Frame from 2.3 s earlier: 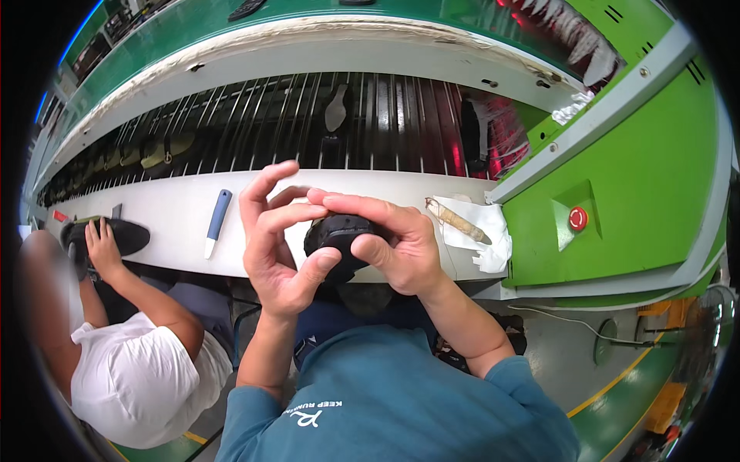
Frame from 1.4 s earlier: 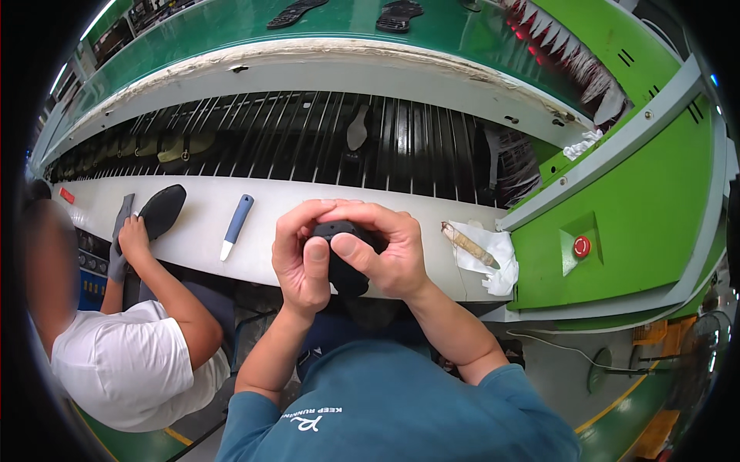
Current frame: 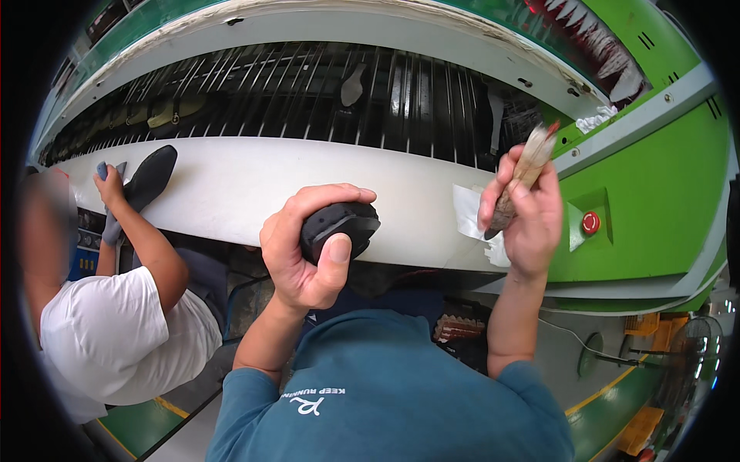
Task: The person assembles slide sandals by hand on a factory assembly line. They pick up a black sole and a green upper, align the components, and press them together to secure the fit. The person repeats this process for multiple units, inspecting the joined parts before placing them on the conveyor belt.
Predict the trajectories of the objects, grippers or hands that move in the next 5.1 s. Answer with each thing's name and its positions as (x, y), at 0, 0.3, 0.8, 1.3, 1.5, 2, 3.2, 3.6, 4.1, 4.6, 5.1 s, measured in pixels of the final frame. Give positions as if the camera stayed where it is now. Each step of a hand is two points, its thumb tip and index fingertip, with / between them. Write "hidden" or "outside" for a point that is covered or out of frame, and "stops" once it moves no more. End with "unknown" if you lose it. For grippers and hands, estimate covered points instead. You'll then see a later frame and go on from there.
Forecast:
black shoe on green last: (339, 231) (352, 238) (346, 248) (326, 247) (300, 260) (287, 247) outside outside outside outside hidden
knife with tape-wrapped handle: (521, 179) (434, 95) (348, 79) (380, 136) (345, 143) (328, 86) (474, 195) (477, 194) stops
black rubber sole: outside outside outside outside outside outside outside outside (425, 136) (342, 240) (435, 210)
left hand: (350, 234)/(350, 192) (372, 241)/(366, 204) (389, 242)/(373, 220) (341, 266)/(334, 216) (322, 272)/(306, 225) (304, 250)/(285, 214) outside outside (304, 200)/(312, 187) (244, 178)/(358, 215) (440, 102)/(450, 127)
right hand: (523, 178)/(513, 150) (489, 57)/(381, 81) (292, 81)/(309, 84) (399, 61)/(351, 77) (369, 61)/(322, 102) (335, 58)/(292, 105) (473, 201)/(481, 193) (475, 202)/(484, 193) (466, 160)/(455, 134) (347, 272)/(357, 240) (437, 206)/(435, 203)

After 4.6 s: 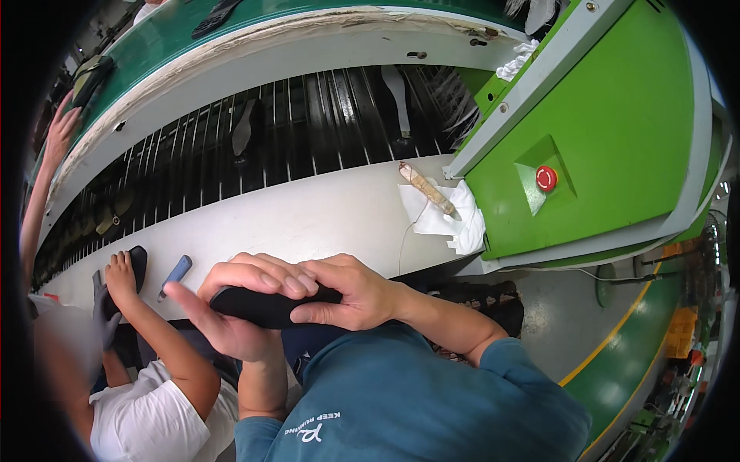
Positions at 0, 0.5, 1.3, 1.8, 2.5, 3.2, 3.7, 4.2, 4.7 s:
black rubber sole: (274, 305) (380, 218) (383, 221) (367, 251) (465, 217) (367, 199) (324, 62) outside outside
black perforated buckled upper on green last: (397, 106) (397, 106) (387, 120) (235, 190) (323, 290) (308, 297) (298, 297) (293, 297) (286, 301)
black rubber sole: (216, 16) (216, 16) (216, 16) (216, 16) (216, 16) (216, 16) (216, 16) (192, 21) outside
left hand: (167, 290)/(268, 286) (341, 113)/(364, 131) (364, 79)/(356, 69) (171, 177)/(175, 178) (371, 334)/(375, 332) (348, 346)/(351, 340) (342, 344)/(334, 336) (330, 344)/(318, 337) (325, 336)/(302, 335)
right hand: (296, 327)/(296, 292) (377, 218)/(376, 213) (382, 214)/(390, 222) (368, 227)/(378, 232) (427, 171)/(430, 194) (399, 140)/(387, 164) (346, 14)/(377, 32) (168, 33)/(214, 2) outside

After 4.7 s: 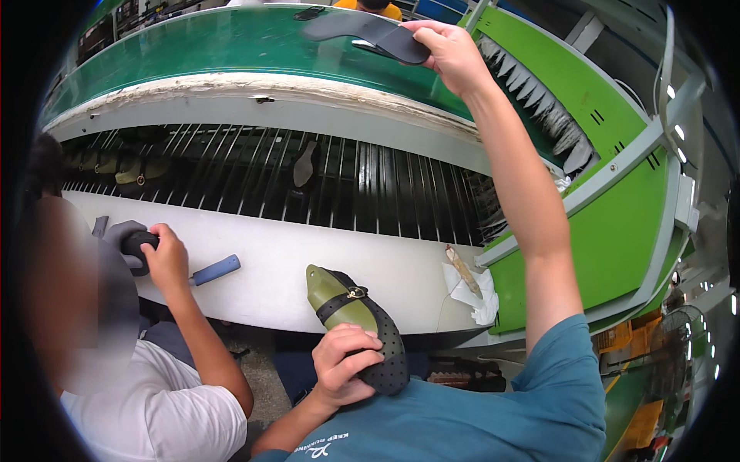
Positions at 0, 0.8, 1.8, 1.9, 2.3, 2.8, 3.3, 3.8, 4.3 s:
black perforated buckled upper on green last: (356, 327) (402, 313) (389, 313) (390, 302) (384, 277) (395, 290) stops
black rubber sole: (368, 32) (459, 244) (408, 340) (407, 321) (395, 318) (395, 325) (381, 332) (372, 332) (371, 330)
left hand: (384, 362)/(380, 354) (415, 304)/(426, 282) (424, 334)/(422, 310) (420, 315)/(415, 289) (399, 280)/(395, 245) (414, 302)/(411, 268) (359, 279)/(400, 262) (311, 309)/(404, 274) (322, 296)/(405, 272)
right hand: (412, 32)/(396, 29) (481, 277)/(466, 239) (435, 351)/(421, 332) (437, 322)/(426, 309) (426, 309)/(422, 314) (426, 315)/(419, 316) (417, 326)/(414, 330) (407, 323)/(406, 329) (406, 322)/(407, 328)

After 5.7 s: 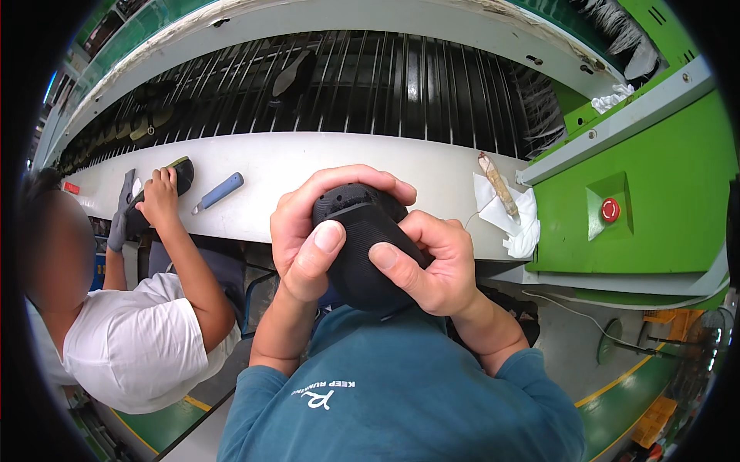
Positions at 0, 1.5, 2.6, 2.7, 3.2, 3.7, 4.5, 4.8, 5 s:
black perforated buckled upper on green last: (350, 206) (342, 206) (371, 186) (372, 189) (332, 214) (312, 250) (358, 271) (364, 280) (358, 273)
black rubber sole: (370, 256) (375, 240) (403, 168) (401, 171) (346, 246) (324, 275) (357, 294) (362, 302) (354, 290)
left hand: (337, 232)/(379, 177) (356, 194)/(377, 144) (341, 94)/(391, 103) (352, 101)/(391, 106) (278, 236)/(324, 179) (285, 285)/(297, 225) (367, 316)/(366, 251) (380, 324)/(378, 259) (376, 311)/(379, 243)
right hand: (374, 256)/(389, 259) (351, 241)/(375, 230) (373, 128)/(388, 133) (372, 132)/(388, 135) (351, 238)/(370, 220) (323, 264)/(344, 249) (352, 306)/(343, 222) (364, 327)/(338, 247) (357, 312)/(341, 230)

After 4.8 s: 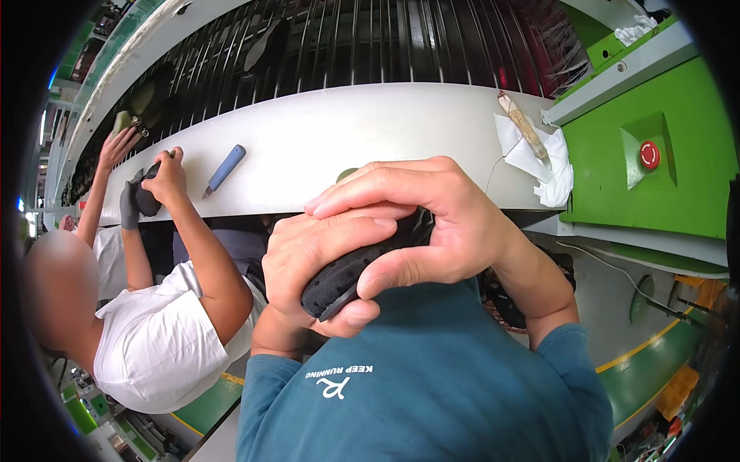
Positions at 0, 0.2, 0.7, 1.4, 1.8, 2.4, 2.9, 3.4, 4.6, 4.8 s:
black perforated buckled upper on green last: (364, 248) (355, 240) (377, 216) (325, 167) (381, 137) (334, 126) (333, 146) (353, 203) (356, 215) (360, 214)
black rubber sole: (364, 275) (353, 262) (379, 241) (336, 200) (427, 160) (434, 171) (390, 188) (379, 245) (384, 247) (391, 245)
left hand: (386, 301)/(380, 221) (379, 287)/(379, 202) (409, 275)/(410, 181) (256, 180)/(271, 145) (343, 228)/(319, 180) (380, 117)/(290, 55) (370, 149)/(304, 72) (361, 191)/(350, 130) (273, 182)/(375, 135) (284, 177)/(380, 138)
right hand: (370, 304)/(331, 211) (359, 288)/(333, 191) (373, 281)/(356, 172) (401, 239)/(418, 200) (420, 118)/(441, 94) (410, 172)/(439, 131) (349, 234)/(394, 139) (379, 207)/(389, 197) (396, 211)/(405, 201) (404, 208)/(413, 199)

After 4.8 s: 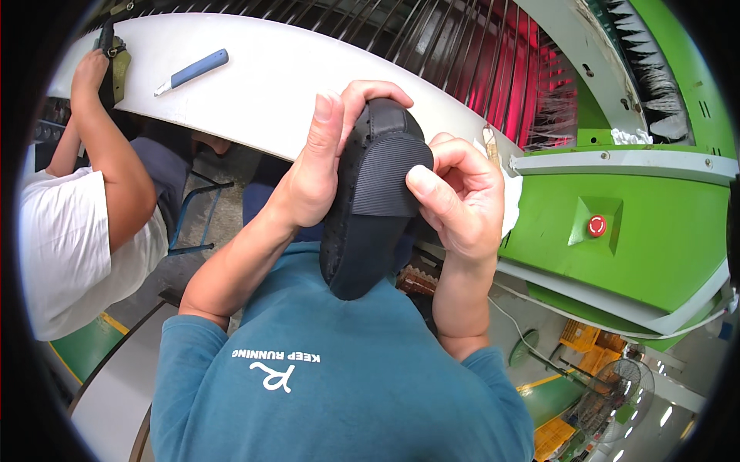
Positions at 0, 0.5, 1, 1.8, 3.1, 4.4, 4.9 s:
black perforated buckled upper on green last: (358, 167) (374, 164) (358, 163) (341, 129) (326, 152) (342, 145) (341, 148)
black rubber sole: (378, 211) (375, 224) (359, 224) (357, 202) (330, 188) (341, 178) (338, 182)
left hand: (312, 88)/(405, 106) (383, 190)/(391, 103) (350, 185)/(374, 109) (355, 160)/(365, 78) (291, 177)/(282, 136) (286, 159)/(281, 120) (281, 171)/(278, 128)
right hand: (410, 180)/(419, 174) (397, 202)/(411, 195) (374, 205)/(398, 186) (356, 181)/(386, 167) (315, 183)/(344, 160) (366, 173)/(388, 159) (365, 170)/(390, 147)

